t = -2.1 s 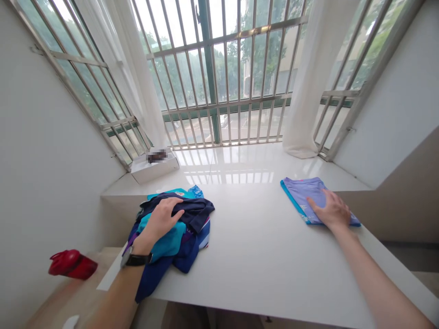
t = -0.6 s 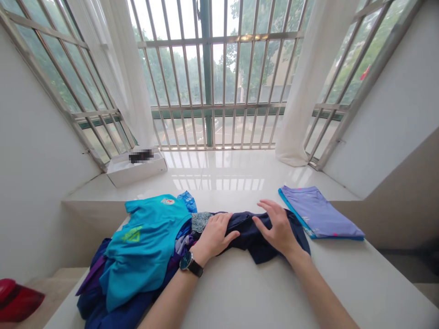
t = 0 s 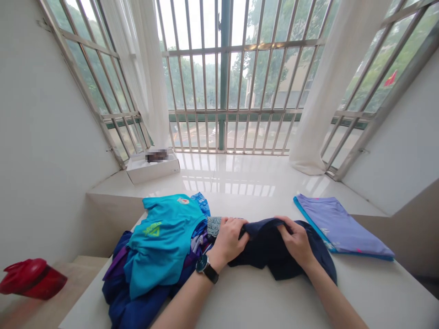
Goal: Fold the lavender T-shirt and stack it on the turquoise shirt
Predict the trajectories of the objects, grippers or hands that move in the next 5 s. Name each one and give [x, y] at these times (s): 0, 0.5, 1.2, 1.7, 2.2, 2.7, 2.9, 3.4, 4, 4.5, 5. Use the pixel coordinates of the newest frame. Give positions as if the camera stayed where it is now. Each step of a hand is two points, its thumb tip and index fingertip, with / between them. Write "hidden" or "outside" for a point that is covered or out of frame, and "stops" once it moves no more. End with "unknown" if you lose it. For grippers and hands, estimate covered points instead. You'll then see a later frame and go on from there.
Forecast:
navy T-shirt with patterned shoulders: [269, 245] [278, 243] [276, 240] [273, 238] [273, 238] [273, 238] [273, 238] [274, 238] [272, 238] stops
left hand: [250, 233]/[251, 228] [254, 240]/[251, 234] [250, 237]/[250, 227] [244, 226]/[240, 215] [246, 229]/[244, 217] [252, 236]/[253, 225] [252, 237]/[254, 225] [254, 243]/[255, 231] [249, 233]/[250, 226] [250, 233]/[251, 227] [245, 226]/[246, 222]
right hand: [276, 222]/[272, 221] [296, 214]/[290, 216] [294, 216]/[289, 210] [293, 216]/[285, 211] [291, 216]/[284, 212] [293, 217]/[287, 214] [292, 216]/[286, 214] [293, 216]/[285, 213] [291, 216]/[285, 217] [291, 217]/[283, 216] [288, 224]/[280, 219]

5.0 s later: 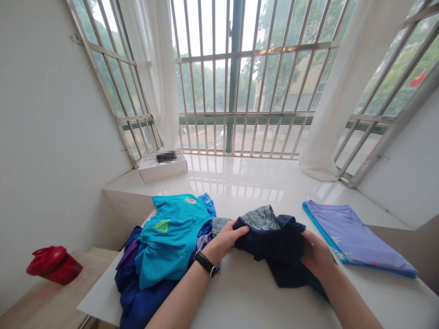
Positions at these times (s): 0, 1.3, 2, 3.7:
navy T-shirt with patterned shoulders: [276, 244] [274, 247] [279, 260] [277, 268]
left hand: [251, 228]/[252, 225] [243, 219]/[243, 221] [261, 245]/[266, 240] [254, 243]/[256, 241]
right hand: [296, 229]/[287, 224] [284, 225]/[278, 226] [270, 247]/[263, 225] [308, 218]/[304, 217]

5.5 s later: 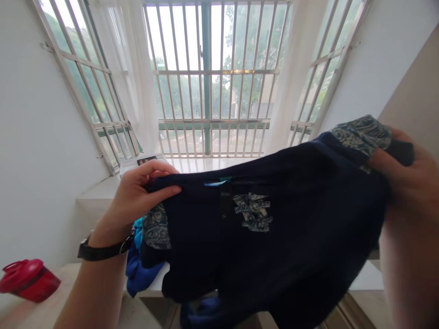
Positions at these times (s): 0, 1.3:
navy T-shirt with patterned shoulders: [274, 233] [244, 245]
left hand: [182, 185]/[175, 174] [231, 214]/[224, 202]

